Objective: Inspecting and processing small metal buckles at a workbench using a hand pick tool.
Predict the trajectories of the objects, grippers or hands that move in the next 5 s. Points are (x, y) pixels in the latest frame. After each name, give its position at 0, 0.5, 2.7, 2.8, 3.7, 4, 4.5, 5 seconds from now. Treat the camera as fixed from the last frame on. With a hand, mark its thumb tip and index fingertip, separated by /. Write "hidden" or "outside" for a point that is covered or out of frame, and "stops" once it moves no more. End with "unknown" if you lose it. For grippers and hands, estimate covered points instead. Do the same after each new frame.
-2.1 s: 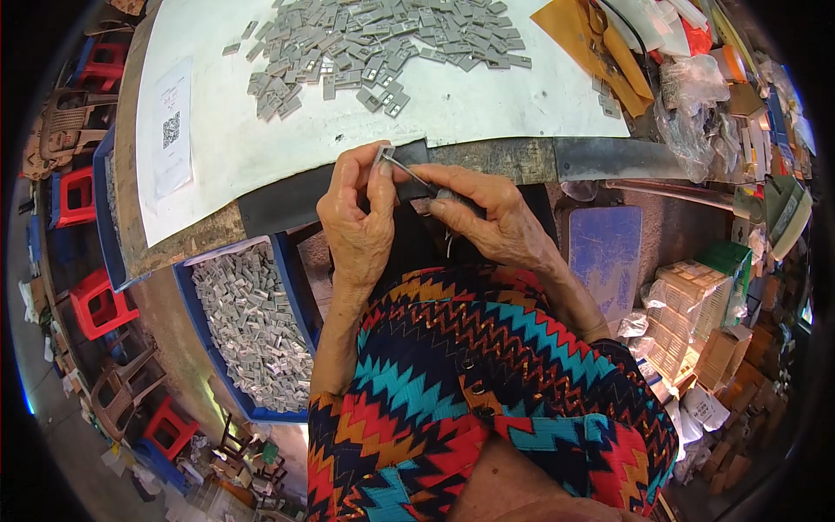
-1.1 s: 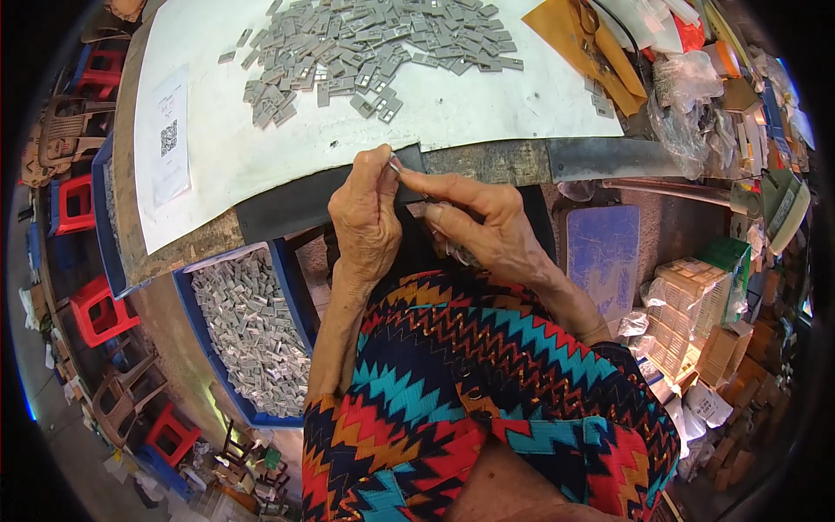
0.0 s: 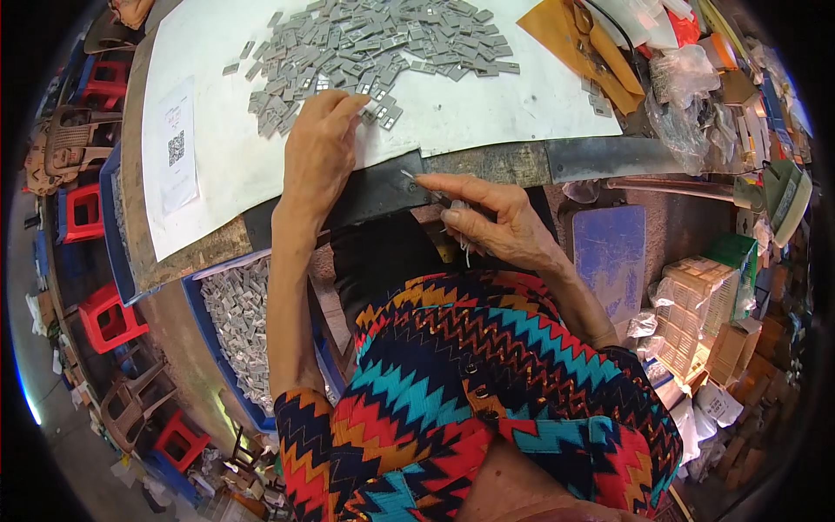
hand pick tool with wrapped handle: (450, 201) (449, 191) (434, 198) (438, 199) (433, 227) (454, 216) (454, 212) (460, 204)
small gray metal buckle: (364, 112) (361, 120) (400, 151) (401, 151) hidden hidden hidden hidden
left hand: (351, 120)/(364, 98) (357, 132)/(356, 117) (392, 164)/(393, 146) (392, 164)/(393, 146) (253, 286)/(247, 272) (378, 126)/(382, 111) (387, 124)/(397, 111) (378, 125)/(385, 108)
right hand: (448, 218)/(422, 182) (447, 210)/(422, 171) (433, 212)/(417, 174) (434, 211)/(418, 174) (432, 244)/(406, 210) (452, 236)/(431, 199) (450, 227)/(429, 191) (455, 220)/(435, 183)

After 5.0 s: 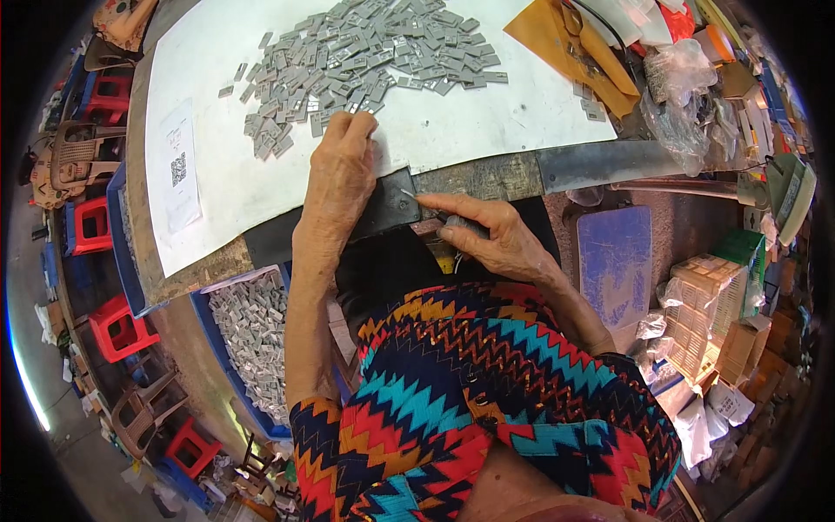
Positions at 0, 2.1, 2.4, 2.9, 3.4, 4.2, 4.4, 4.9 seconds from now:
hand pick tool with wrapped handle: (449, 219) (418, 213) (417, 209) (440, 219) (446, 219) (444, 215) (444, 207) (432, 204)
small gray metal buckle: (372, 134) (379, 177) (343, 159) hidden hidden hidden hidden hidden
small gray metal buckle: (370, 128) (370, 128) (370, 128) (370, 128) (362, 134) (351, 138) (342, 137) (377, 171)
left hand: (367, 143)/(372, 127) (377, 181)/(378, 173) (347, 163)/(352, 153) (352, 124)/(352, 118) (361, 136)/(364, 130) (359, 143)/(346, 135) (354, 136)/(343, 136) (380, 172)/(381, 147)
right hand: (445, 236)/(424, 200) (416, 228)/(397, 197) (410, 223)/(388, 187) (438, 231)/(416, 197) (443, 233)/(422, 196) (440, 230)/(420, 193) (439, 222)/(417, 182) (430, 219)/(407, 177)

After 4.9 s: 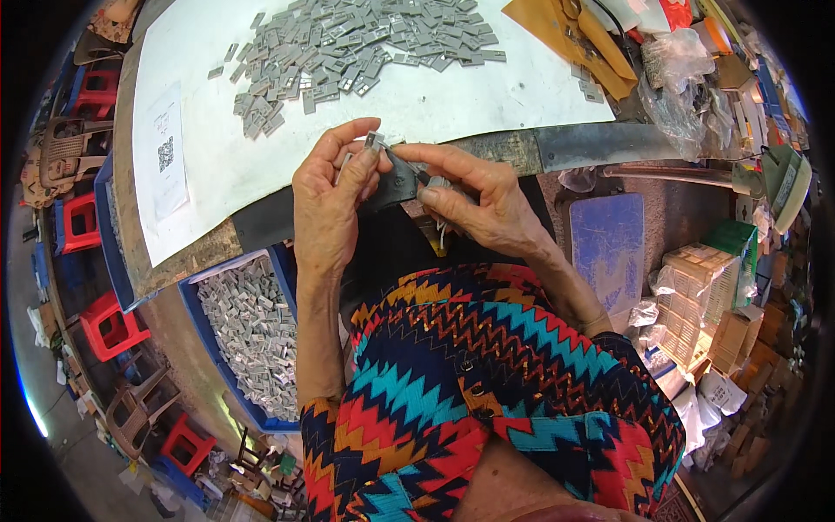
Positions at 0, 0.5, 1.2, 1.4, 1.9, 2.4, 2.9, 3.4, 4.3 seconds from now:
hand pick tool with wrapped handle: (429, 180) (428, 185) (430, 187) (427, 188) (406, 199) (411, 200) (495, 276) (631, 452) (640, 438)
small gray metal buckle: (373, 142) (379, 147) (379, 151) (378, 152) (371, 159) (369, 163) hidden hidden hidden
left hand: (375, 146)/(376, 122) (379, 155)/(379, 143) (381, 158)/(380, 147) (378, 160)/(377, 149) (369, 162)/(366, 151) (367, 168)/(364, 160) (243, 288)/(236, 268) (251, 291)/(247, 275) (326, 76)/(331, 54)
right hand: (427, 195)/(403, 152) (425, 202)/(402, 161) (425, 206)/(402, 165) (424, 208)/(402, 167) (420, 211)/(397, 176) (405, 214)/(388, 176) (495, 326)/(450, 293) unknown

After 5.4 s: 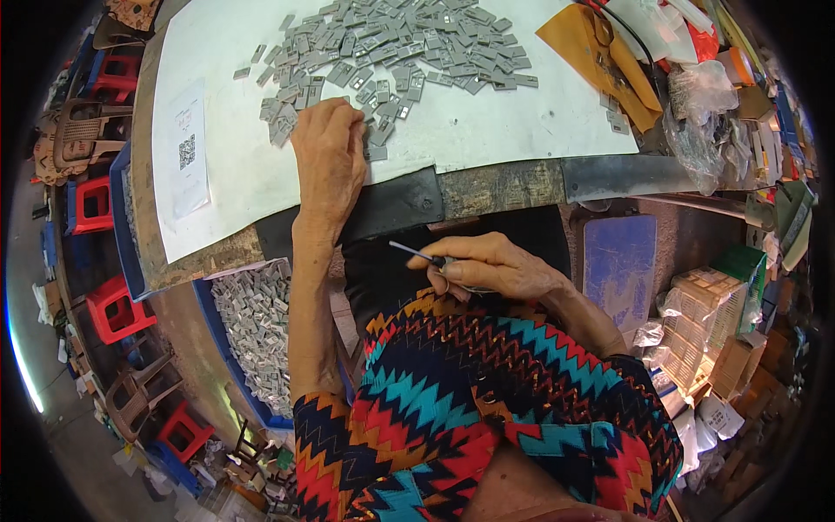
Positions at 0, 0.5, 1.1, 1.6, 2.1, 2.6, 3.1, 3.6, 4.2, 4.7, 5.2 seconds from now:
hand pick tool with wrapped handle: (444, 264) (440, 200) (445, 206) (445, 215) (441, 213) (438, 216) (441, 218) (442, 221) (432, 230) (440, 229) (489, 357)
small gray metal buckle: hidden (363, 153) (389, 167) (409, 187) (419, 193) (390, 190) (389, 185) (385, 186) (387, 185) (392, 184) hidden
left hand: (359, 128)/(361, 114) (351, 157)/(358, 137) (377, 165)/(391, 146) (386, 182)/(409, 167) (402, 197)/(421, 187) (384, 193)/(403, 169) (390, 190)/(400, 166) (389, 194)/(394, 171) (383, 203)/(383, 173) (386, 208)/(389, 175) (343, 149)/(352, 138)
right hand: (445, 273)/(416, 265) (446, 220)/(431, 189) (447, 228)/(433, 195) (449, 237)/(434, 205) (445, 234)/(431, 205) (439, 234)/(421, 201) (442, 237)/(424, 200) (441, 239)/(426, 201) (434, 248)/(418, 203) (440, 249)/(414, 212) (539, 433)/(446, 368)

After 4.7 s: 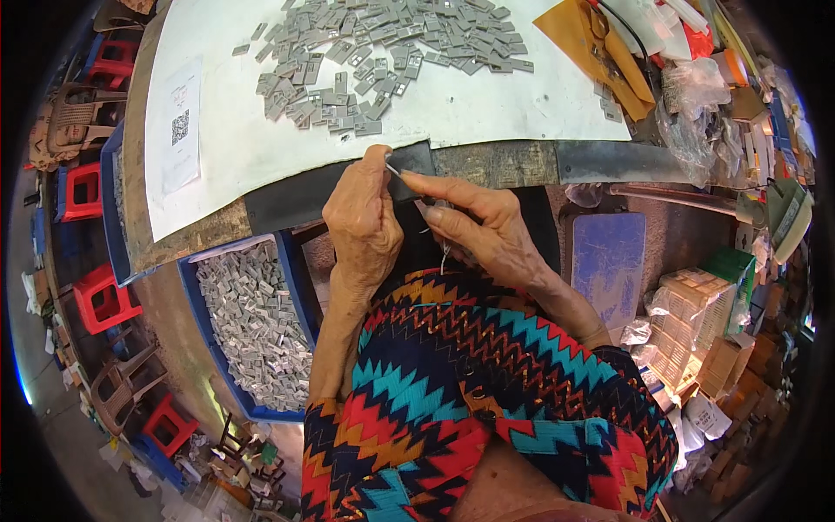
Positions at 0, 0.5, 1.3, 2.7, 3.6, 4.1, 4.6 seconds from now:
hand pick tool with wrapped handle: (434, 201) (489, 317) (416, 403) (439, 190) (432, 197) (426, 209) (418, 207)
small gray metal buckle: hidden hidden hidden (389, 151) (379, 155) (387, 158) (371, 161)
left hand: (380, 180)/(384, 145) (340, 119)/(349, 109) (379, 108)/(363, 98) (387, 160)/(393, 143) (379, 164)/(378, 150) (377, 179)/(382, 148) (362, 184)/(364, 157)
right hand: (433, 221)/(408, 184) (547, 399)/(442, 331) (467, 469)/(380, 422) (435, 208)/(421, 167) (433, 211)/(409, 184) (425, 224)/(406, 179) (411, 228)/(390, 181)

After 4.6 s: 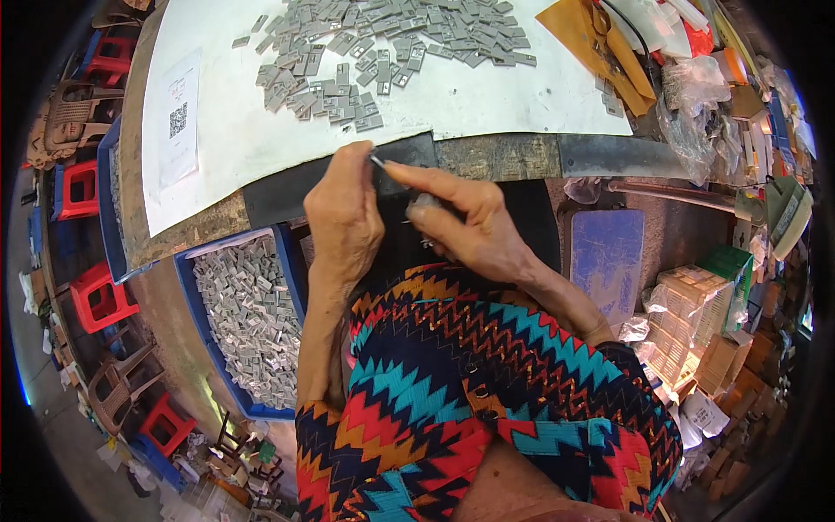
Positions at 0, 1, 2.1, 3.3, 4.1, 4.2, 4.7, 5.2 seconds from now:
hand pick tool with wrapped handle: (420, 200) (452, 223) (449, 194) (445, 189) (442, 199) (440, 202) (426, 190) (420, 201)
small gray metal buckle: hidden (369, 122) (376, 139) (390, 152) (386, 159) stops
left hand: (363, 176)/(366, 149) (363, 123)/(371, 111) (366, 137)/(366, 120) (388, 155)/(399, 143) (394, 164)/(394, 155) (389, 165)/(391, 158) (386, 167)/(388, 157) (379, 170)/(382, 149)
right hand: (413, 220)/(392, 173) (454, 242)/(429, 209) (448, 213)/(426, 184) (443, 210)/(422, 177) (441, 220)/(432, 176) (439, 222)/(430, 177) (439, 207)/(427, 168) (420, 227)/(407, 172)

